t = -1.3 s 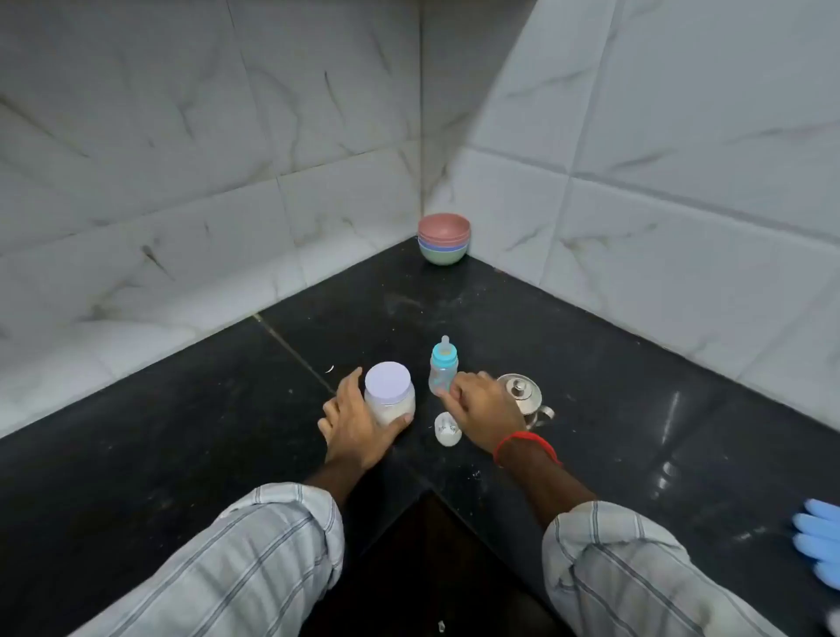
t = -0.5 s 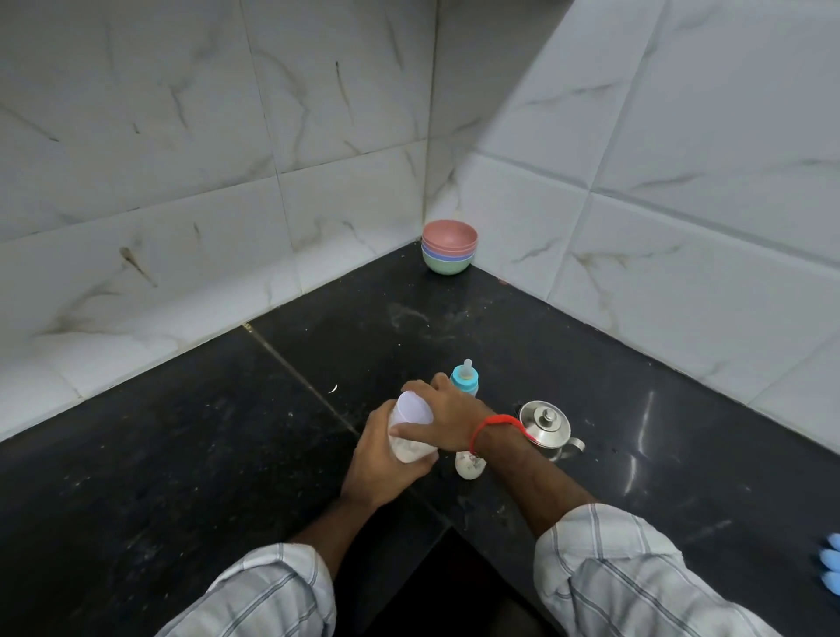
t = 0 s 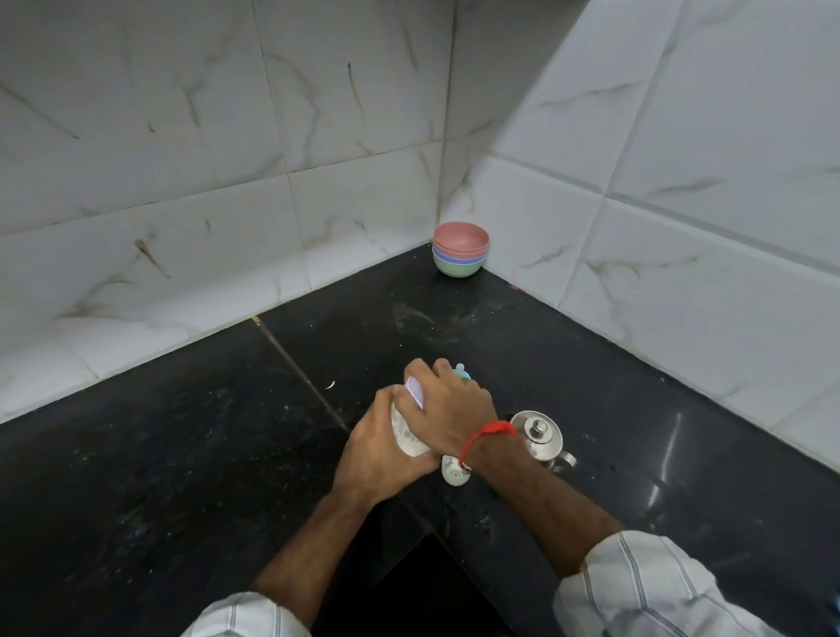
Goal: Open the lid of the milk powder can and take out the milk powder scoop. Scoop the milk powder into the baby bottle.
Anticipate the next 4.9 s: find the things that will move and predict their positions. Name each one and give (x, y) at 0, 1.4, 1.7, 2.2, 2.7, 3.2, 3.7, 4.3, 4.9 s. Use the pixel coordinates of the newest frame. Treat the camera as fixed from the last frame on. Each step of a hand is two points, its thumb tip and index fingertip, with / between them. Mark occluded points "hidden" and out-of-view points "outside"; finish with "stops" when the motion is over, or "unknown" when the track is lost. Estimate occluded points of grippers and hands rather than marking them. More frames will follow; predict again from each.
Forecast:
clear milk powder jar: (407, 433) (355, 436) (344, 434) (355, 442) (403, 453) (406, 454) (409, 451) (400, 445) (333, 438)
lavender jar lid: (415, 393) (424, 443) (390, 480) (385, 486) stops
pale green scoop: hidden (356, 410) (346, 413) (357, 421) (411, 435) (434, 425) (427, 424) (445, 420) (467, 454)
left hand: (447, 453)/(411, 394) (389, 466)/(338, 413) (381, 461)/(326, 411) (391, 470)/(336, 416) (433, 489)/(390, 418) (435, 490)/(392, 417) (435, 489)/(391, 416) (427, 480)/(381, 414) (369, 457)/(317, 421)
right hand: (399, 387)/(412, 379) (412, 468)/(435, 430) (383, 508)/(405, 465) (403, 457)/(410, 454) (423, 416)/(421, 417) (431, 427)/(433, 422) (433, 421)/(430, 426) (469, 425)/(469, 430) (479, 461)/(488, 469)

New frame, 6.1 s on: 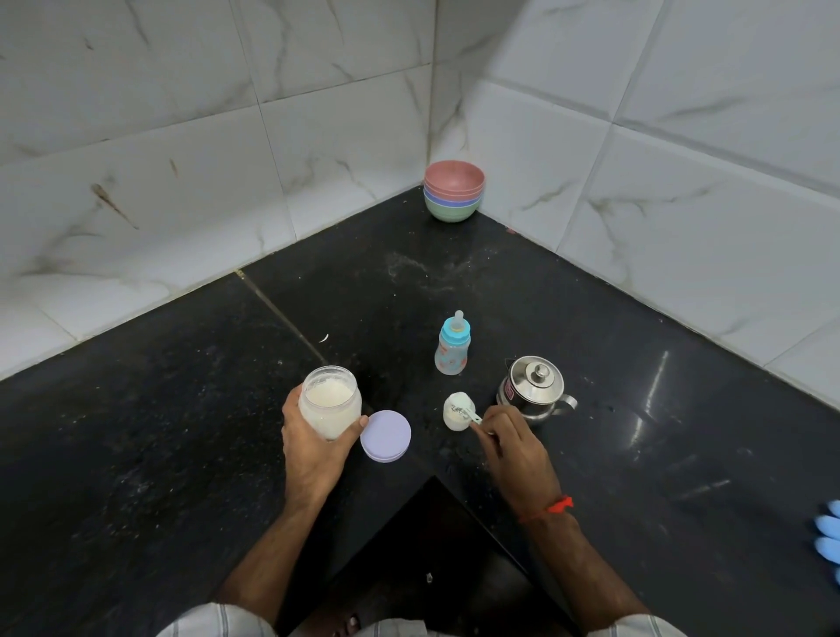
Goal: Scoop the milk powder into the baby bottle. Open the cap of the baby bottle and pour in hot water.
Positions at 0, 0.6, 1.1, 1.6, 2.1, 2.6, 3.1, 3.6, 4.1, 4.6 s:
pale green scoop: (466, 412) (469, 414) (392, 373) (341, 409) stops
clear baby bottle: (451, 356) (451, 356) (451, 356) (451, 356) (444, 358) (423, 439) (433, 470) (404, 461) (368, 467) (366, 451)
blue bottle cap with nipple: (455, 328) (455, 328) (455, 328) (455, 328) (451, 328) (431, 401) (457, 445) (471, 401) (382, 380) (382, 380)
left hand: (369, 423)/(310, 385) (368, 425)/(307, 388) (376, 434)/(316, 390) (376, 431)/(308, 387) (390, 437)/(292, 371) (452, 435)/(424, 386) (456, 472)/(434, 423) (432, 473)/(409, 426) (404, 467)/(372, 425) (402, 456)/(371, 417)
right hand: (478, 428)/(485, 430) (479, 424)/(490, 433) (415, 378)/(425, 381) (395, 349)/(413, 343) (440, 340)/(458, 319) (402, 419)/(422, 389) (447, 467)/(438, 381) (468, 402)/(461, 356) (432, 362)/(427, 362) (426, 416)/(425, 366)

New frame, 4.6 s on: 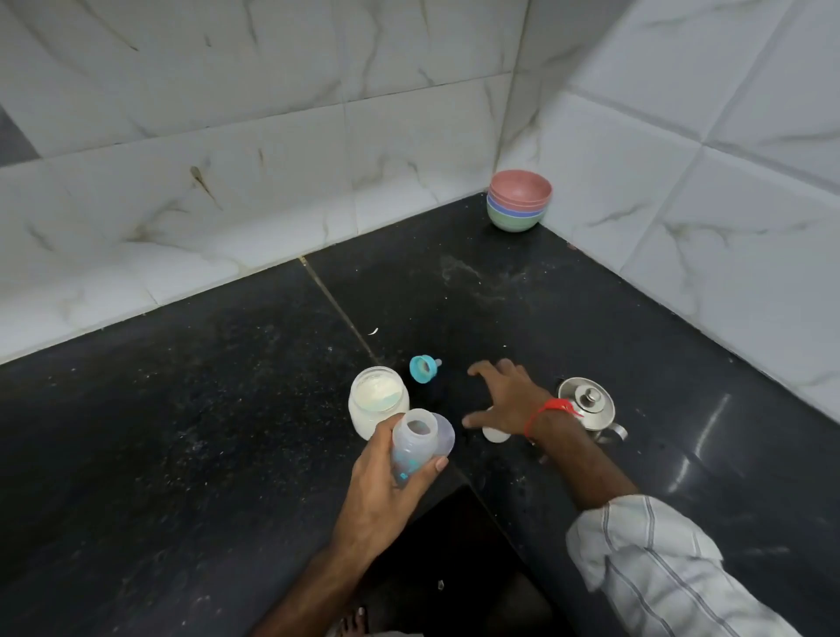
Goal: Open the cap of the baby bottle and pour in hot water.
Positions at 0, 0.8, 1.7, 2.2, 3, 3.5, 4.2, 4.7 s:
clear baby bottle: (413, 447) (457, 442) (492, 433) (494, 434) (498, 428) (500, 429) (495, 431) (491, 430)
small clear plastic cup: (495, 432) (504, 406) (522, 393) (527, 389) stops
left hand: (442, 458)/(417, 414) (474, 461)/(453, 415) (510, 451)/(482, 402) (515, 446)/(486, 399) (519, 441)/(488, 394) (523, 444)/(495, 397) (517, 447)/(489, 399) (514, 447)/(485, 400)
right hand: (466, 422)/(471, 373) (494, 431)/(496, 382) (529, 400)/(502, 377) (527, 412)/(512, 376) (539, 402)/(517, 384) (543, 403)/(521, 383) (533, 406)/(513, 389) (530, 406)/(510, 388)

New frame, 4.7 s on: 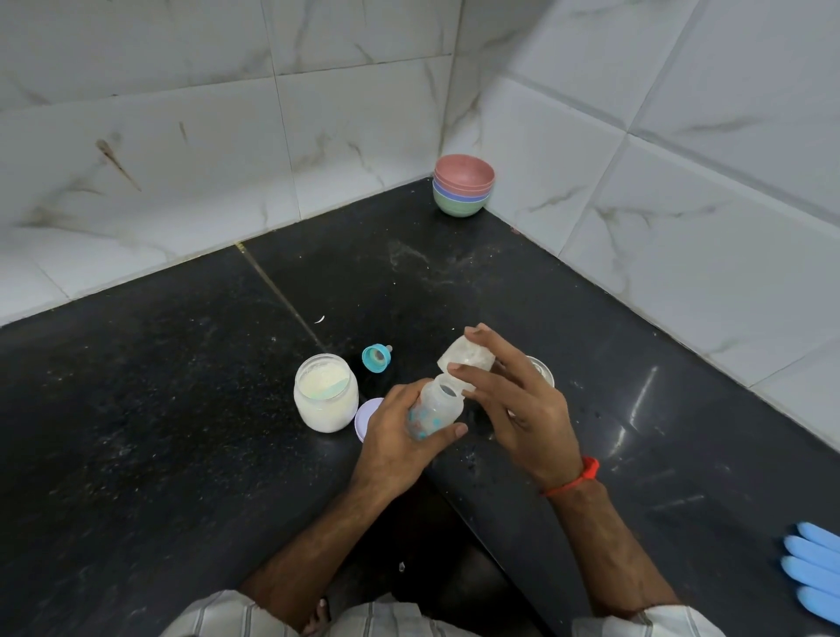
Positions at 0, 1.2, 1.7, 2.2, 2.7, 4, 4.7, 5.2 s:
clear baby bottle: (434, 408) (393, 409) (397, 411) (433, 413) (439, 421) (455, 435) stops
small clear plastic cup: (466, 361) (438, 386) stops
small steel pot with lid: (541, 373) (541, 373) (541, 373) (541, 389) (588, 380) (584, 425) (571, 410) (567, 406)
left hand: (460, 424)/(432, 381) (420, 425)/(391, 383) (422, 428)/(397, 385) (458, 431)/(439, 390) (462, 440)/(442, 400) (482, 456)/(456, 405) stops
right hand: (473, 383)/(453, 366) (425, 405)/(440, 382) (514, 371)/(522, 353) (548, 389)/(544, 416) (586, 365)/(582, 390) (541, 377)/(563, 393) stops

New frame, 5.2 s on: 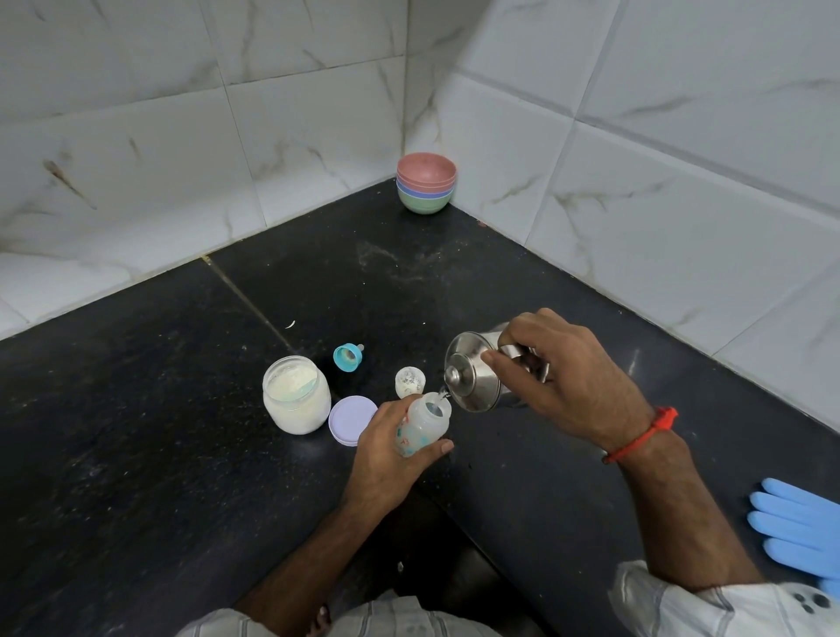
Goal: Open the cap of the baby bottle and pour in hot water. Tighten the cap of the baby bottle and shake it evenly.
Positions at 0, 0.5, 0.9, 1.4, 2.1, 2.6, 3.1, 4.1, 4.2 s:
clear baby bottle: (423, 424) (422, 426) (421, 427) (424, 430) (396, 424) (369, 425) (337, 410) (324, 405) (337, 407)
blue bottle cap with nipple: (348, 357) (348, 357) (348, 357) (348, 357) (348, 357) (348, 357) (348, 357) (367, 348) (375, 361)
small steel pot with lid: (484, 370) (482, 375) (484, 390) (473, 390) (489, 403) (485, 397) (476, 400) stops
left hand: (446, 439)/(418, 394) (447, 442)/(418, 397) (447, 444)/(420, 399) (449, 447)/(427, 401) (423, 445)/(400, 398) (397, 438)/(365, 395) (369, 423)/(333, 381) (355, 416)/(318, 376) (368, 421)/(336, 379)
right hand: (490, 350)/(512, 364) (487, 357)/(507, 373) (492, 370)/(512, 386) (475, 376)/(494, 390) (521, 391)/(521, 405) (525, 384)/(530, 382) (390, 358)/(381, 330) (364, 372)/(357, 330) (378, 386)/(360, 343)

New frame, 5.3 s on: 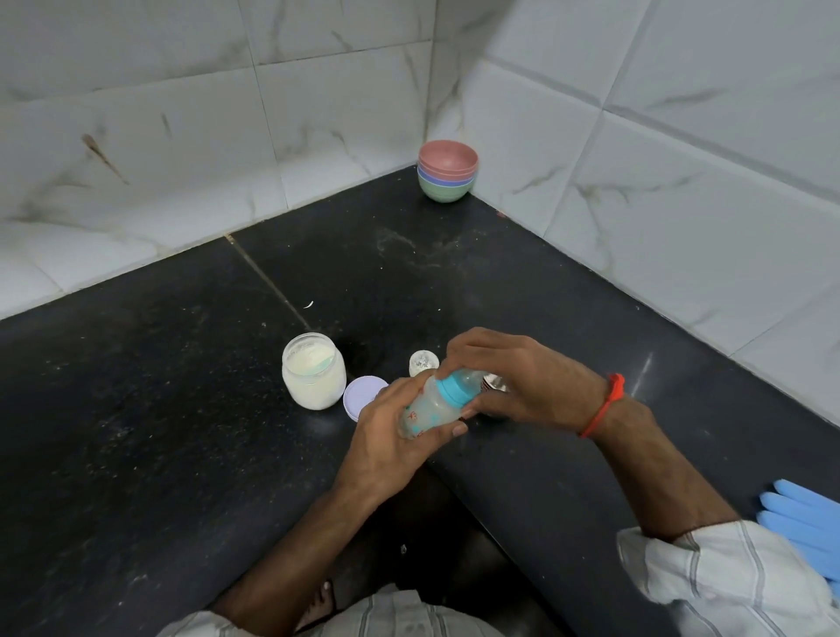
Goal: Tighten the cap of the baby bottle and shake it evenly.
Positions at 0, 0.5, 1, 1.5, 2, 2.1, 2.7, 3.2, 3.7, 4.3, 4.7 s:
clear baby bottle: (428, 408) (437, 419) (419, 400) (423, 394) (426, 394) (425, 392) (440, 401) (433, 391) (447, 391) (434, 377) (454, 406)
blue bottle cap with nipple: (459, 386) (465, 386) (437, 363) (442, 360) (451, 364) (451, 361) (464, 367) (459, 361) (471, 355) (459, 349) (473, 357)
left hand: (465, 426)/(445, 377) (472, 440)/(456, 387) (449, 408)/(427, 358) (457, 408)/(432, 352) (462, 411)/(442, 356) (463, 407)/(442, 353) (471, 411)/(460, 367) (463, 403)/(457, 353) (480, 401)/(465, 356) (464, 386)/(453, 340) (475, 404)/(479, 374)
right hand: (462, 406)/(439, 372) (435, 410)/(472, 379) (508, 341)/(464, 321) (459, 387)/(466, 327) (445, 384)/(460, 329) (449, 381)/(456, 331) (474, 380)/(461, 334) (454, 379)/(460, 337) (463, 364)/(454, 325) (448, 366)/(454, 334) (463, 359)/(439, 337)

